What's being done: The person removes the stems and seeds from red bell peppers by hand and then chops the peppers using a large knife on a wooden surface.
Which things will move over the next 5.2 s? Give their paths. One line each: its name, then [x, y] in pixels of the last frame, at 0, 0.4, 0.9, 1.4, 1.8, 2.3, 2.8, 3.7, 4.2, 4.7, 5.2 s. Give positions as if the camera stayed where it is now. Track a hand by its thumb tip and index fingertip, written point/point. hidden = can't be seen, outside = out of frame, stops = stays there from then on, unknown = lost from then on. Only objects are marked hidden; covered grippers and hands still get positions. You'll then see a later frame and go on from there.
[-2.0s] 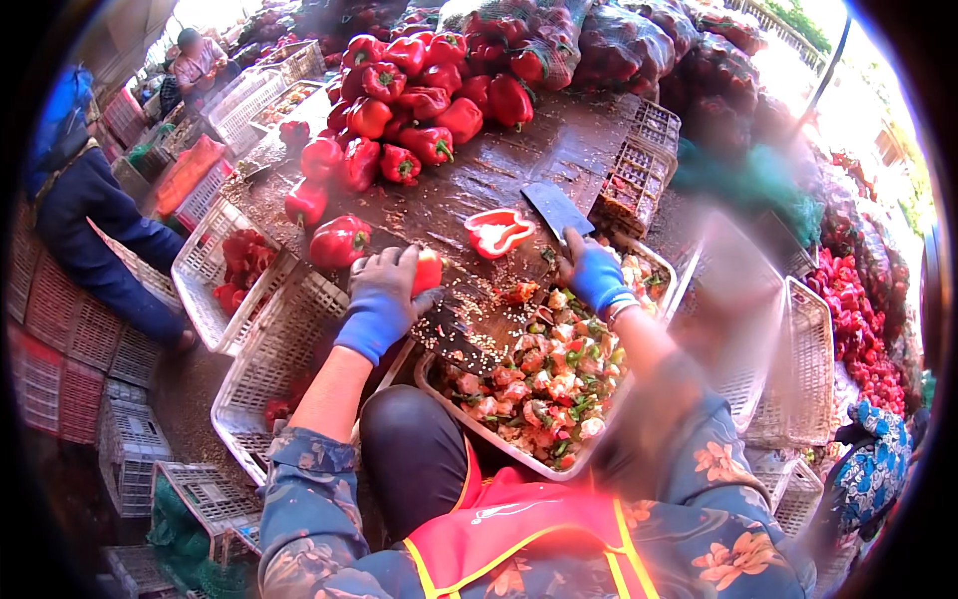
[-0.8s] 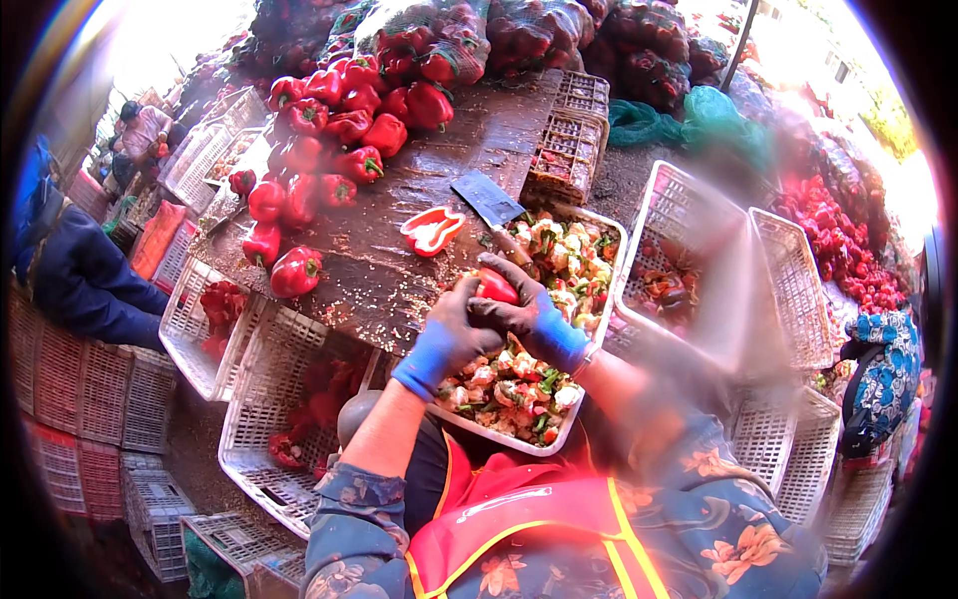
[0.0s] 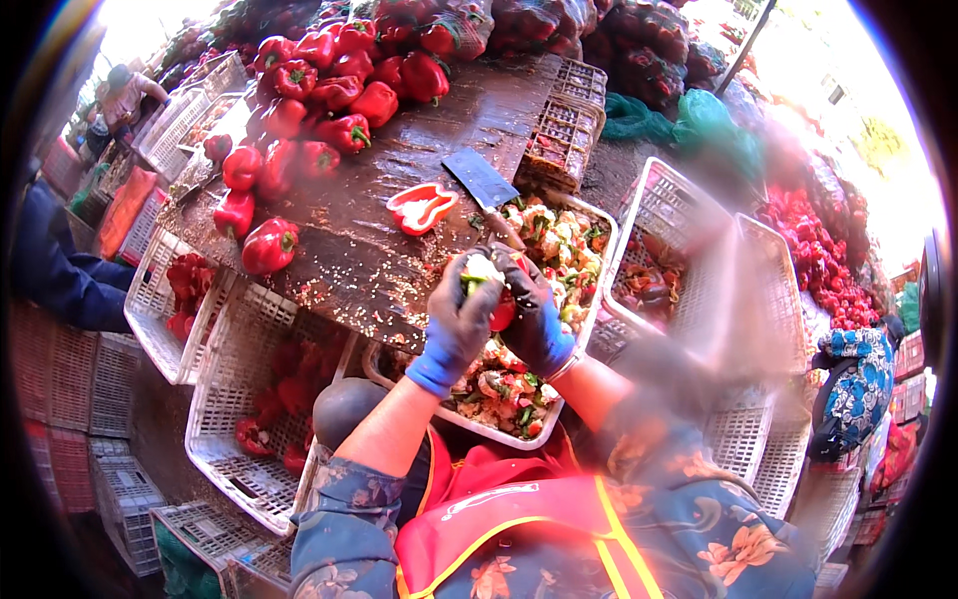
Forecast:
cut red bell pepper with core: [498, 305] [535, 255] hidden hidden hidden hidden hidden hidden hidden hidden hidden
red bell pepper half: [422, 208] [422, 208] [422, 208] [422, 208] [418, 201] [382, 193] [336, 183] [440, 244] [489, 230] [428, 217] [450, 245]
plump red bell pepper: [271, 246] [271, 246] [271, 246] [271, 246] [271, 246] [253, 262] [342, 216] [453, 271] [489, 262] [440, 254] [470, 276]
pale pepper core with stem: [479, 273] [431, 263] [445, 265] [446, 312] hidden hidden hidden hidden hidden hidden hidden
left hand: [493, 285]/[487, 263] [442, 265]/[443, 252] [460, 293]/[430, 250] [400, 285]/[404, 269] [461, 333]/[442, 327] [471, 346]/[470, 325] [376, 268]/[352, 248] [485, 311]/[458, 289] [442, 271]/[446, 265] [452, 295]/[436, 278] [489, 307]/[486, 290]
right hand: [487, 283]/[487, 255] [555, 224]/[541, 213] [436, 267]/[434, 253] [440, 316]/[434, 301] [424, 229]/[409, 196] [262, 276]/[236, 249] [332, 200]/[330, 189] [450, 277]/[446, 244] [507, 229]/[484, 227] [463, 223]/[445, 217] [474, 243]/[460, 231]

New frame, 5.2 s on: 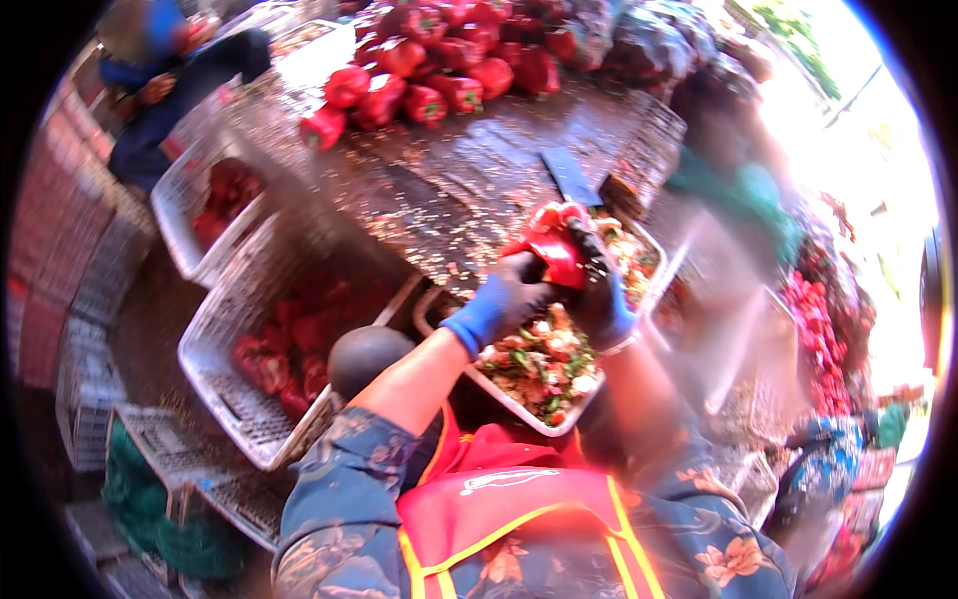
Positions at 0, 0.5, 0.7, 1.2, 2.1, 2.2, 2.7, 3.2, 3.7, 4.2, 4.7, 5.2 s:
red bell pepper half: [555, 223] [598, 190] [383, 166] hidden hidden hidden hidden hidden hidden hidden hidden hidden
plump red bell pepper: [555, 258] [586, 219] [377, 206] hidden hidden hidden hidden hidden hidden hidden hidden hidden
red bell pepper: [322, 127] [322, 127] [322, 127] [323, 122] [569, 228] [575, 230] [593, 224] [624, 222] hidden hidden hidden hidden
long red bell pepper: [380, 100] [380, 100] [380, 100] [380, 100] [380, 100] [380, 100] [380, 100] [380, 100] [380, 100] [388, 126] [597, 236] [583, 278]
left hand: [566, 290]/[565, 274] [541, 340]/[551, 304] [537, 369]/[552, 332] [337, 148]/[297, 115] [551, 230]/[554, 208] [559, 228]/[560, 208] [593, 277]/[586, 247] [585, 318]/[584, 285] [475, 145]/[459, 123] [389, 135]/[380, 124] [559, 266]/[560, 225] [575, 238]/[582, 235]
right hand: [579, 228]/[565, 215] [615, 202]/[594, 188] [560, 184]/[540, 160] [588, 253]/[577, 233] [562, 216]/[566, 206] [572, 216]/[572, 206] [602, 216]/[594, 213] [639, 209]/[622, 202] [629, 223]/[618, 197] [586, 251]/[584, 219] [589, 235]/[593, 215] [568, 282]/[579, 250]

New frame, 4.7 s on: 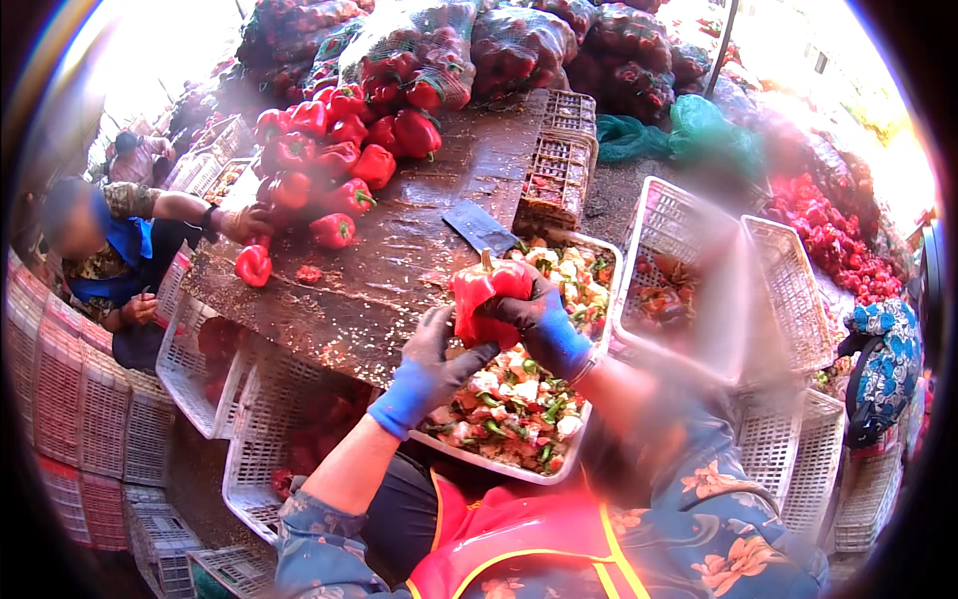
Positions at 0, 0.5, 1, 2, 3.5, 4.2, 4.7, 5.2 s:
long red bell pepper: [491, 302] [502, 343] [477, 343] [458, 312] hidden hidden hidden hidden
small red bell pepper: [332, 231] [332, 231] [332, 231] [332, 231] [457, 300] [491, 287] [514, 273] [486, 328]
left hand: [478, 340]/[464, 298] [479, 308]/[492, 296] [463, 312]/[458, 289] [427, 300]/[425, 287] [444, 312]/[419, 275] [460, 273]/[464, 263] [379, 287]/[378, 277] [495, 367]/[475, 320]
right hand: [484, 304]/[487, 277] [494, 350]/[494, 313] [495, 368]/[477, 326] [481, 291]/[472, 267] [428, 294]/[426, 280] [480, 272]/[484, 276] [492, 283]/[511, 234] [469, 354]/[474, 293]

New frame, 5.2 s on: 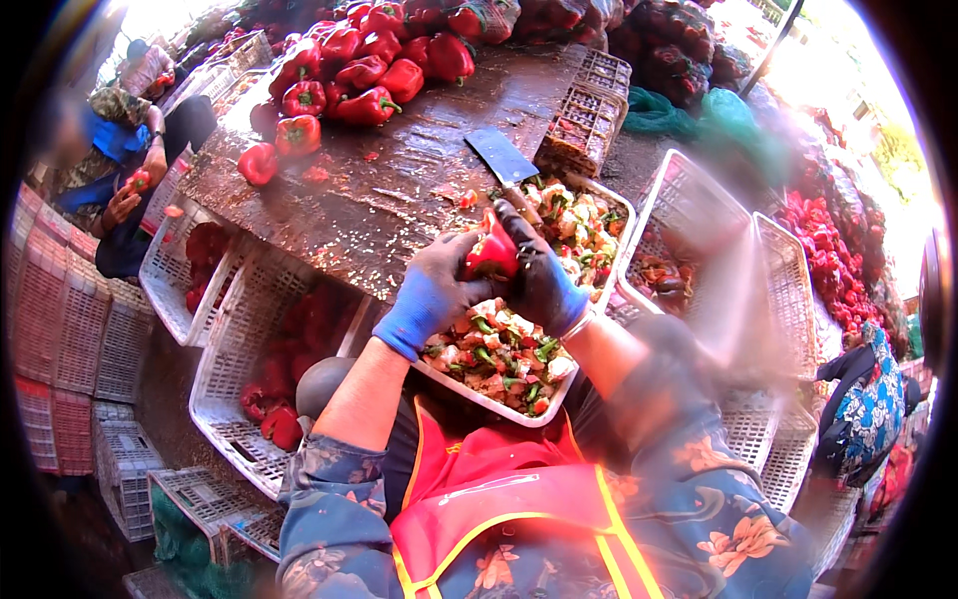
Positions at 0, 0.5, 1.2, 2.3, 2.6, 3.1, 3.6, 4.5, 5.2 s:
tapered red bell pepper with green stem: [365, 106] [365, 106] [365, 106] [373, 117] [413, 156] [421, 193] stops
orange-red bell pepper: [298, 136] [298, 136] [298, 136] [298, 136] [298, 136] [327, 136] [350, 172] [485, 230] [501, 239]
left hand: [498, 286]/[485, 235] [521, 279]/[512, 252] [450, 203]/[463, 206] [476, 240]/[468, 221] [391, 169]/[393, 162] [346, 148]/[310, 123] [364, 189]/[340, 155] [490, 262]/[474, 210] [488, 233]/[481, 215]
right hand: [475, 266]/[491, 203] [496, 249]/[497, 224] [511, 206]/[507, 199] [380, 129]/[390, 108] [417, 174]/[424, 153] [478, 195]/[483, 167] [446, 208]/[443, 171] [473, 232]/[476, 198] [533, 205]/[516, 202]

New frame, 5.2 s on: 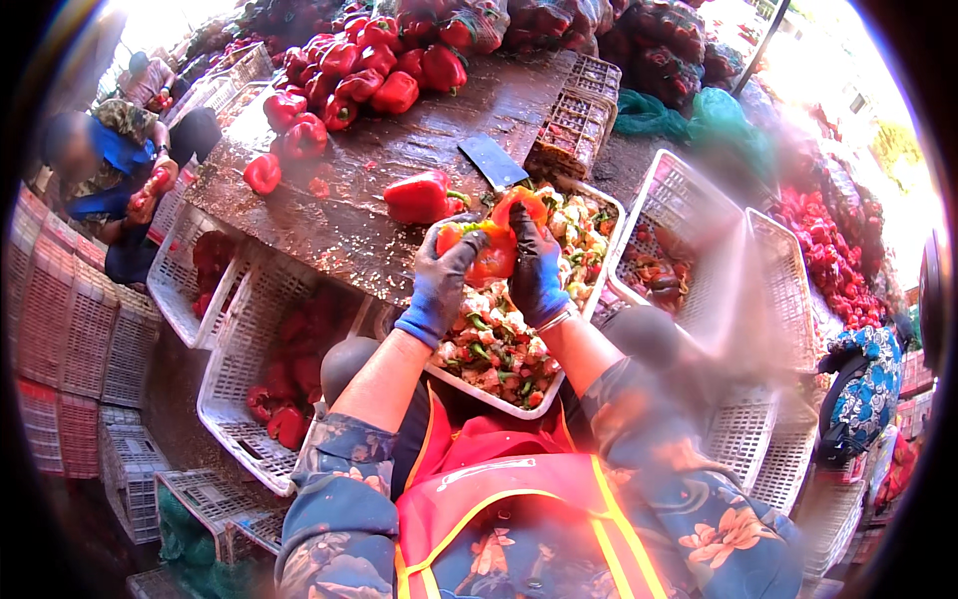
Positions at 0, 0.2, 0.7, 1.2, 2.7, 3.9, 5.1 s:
cleaver with wooden handle: [495, 166] [495, 166] [495, 166] [495, 166] [495, 166] [495, 151] [453, 165]
orange-red bell pepper: [491, 240] [455, 252] [516, 259] [338, 220] hidden hidden hidden
left hand: [478, 234]/[472, 218] [431, 226]/[439, 220] [436, 242]/[447, 230] [473, 245]/[478, 234] [447, 270]/[463, 257] [435, 213]/[413, 167] [439, 207]/[411, 165]
right hand: [521, 207]/[505, 205] [453, 260]/[464, 232] [564, 220]/[540, 219] [465, 200]/[476, 155] [473, 288]/[472, 293] [514, 202]/[507, 186] [500, 207]/[484, 181]

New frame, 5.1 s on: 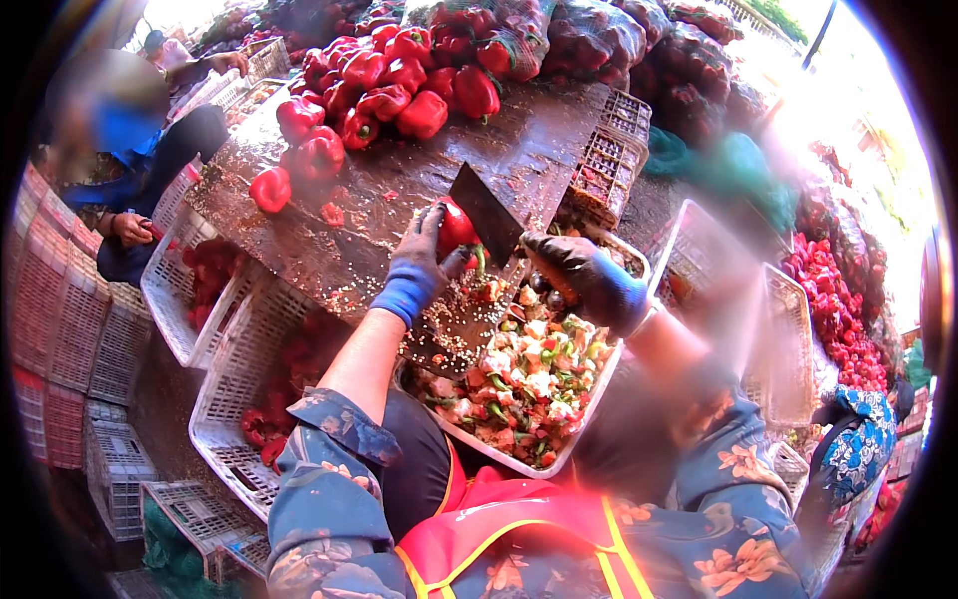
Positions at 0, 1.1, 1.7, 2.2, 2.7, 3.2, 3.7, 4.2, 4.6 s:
cleaver with wooden handle: [489, 217] [553, 142] [545, 187] [487, 111] [435, 138] [458, 150] [474, 145] [504, 149] [543, 139]
tapered red bell pepper with green stem: [457, 231] [434, 240] [444, 261] stops
blocky red bell pepper: [422, 115] [422, 115] [422, 119] [415, 166] [430, 176] [430, 170] [445, 182] stops
left hand: [463, 252]/[436, 203] [439, 268]/[435, 230] [431, 127]/[418, 98] [412, 187]/[400, 169] [414, 199]/[414, 179] [405, 194]/[407, 184] [416, 201]/[420, 190] [387, 174]/[385, 161] [471, 116]/[492, 102]
right hand: [540, 273]/[526, 242] [571, 209]/[559, 203] [563, 240]/[559, 219] [518, 167]/[500, 160] [459, 160]/[448, 175] [486, 171]/[475, 177] [511, 183]/[500, 200] [546, 175]/[528, 192] [564, 167]/[547, 178]

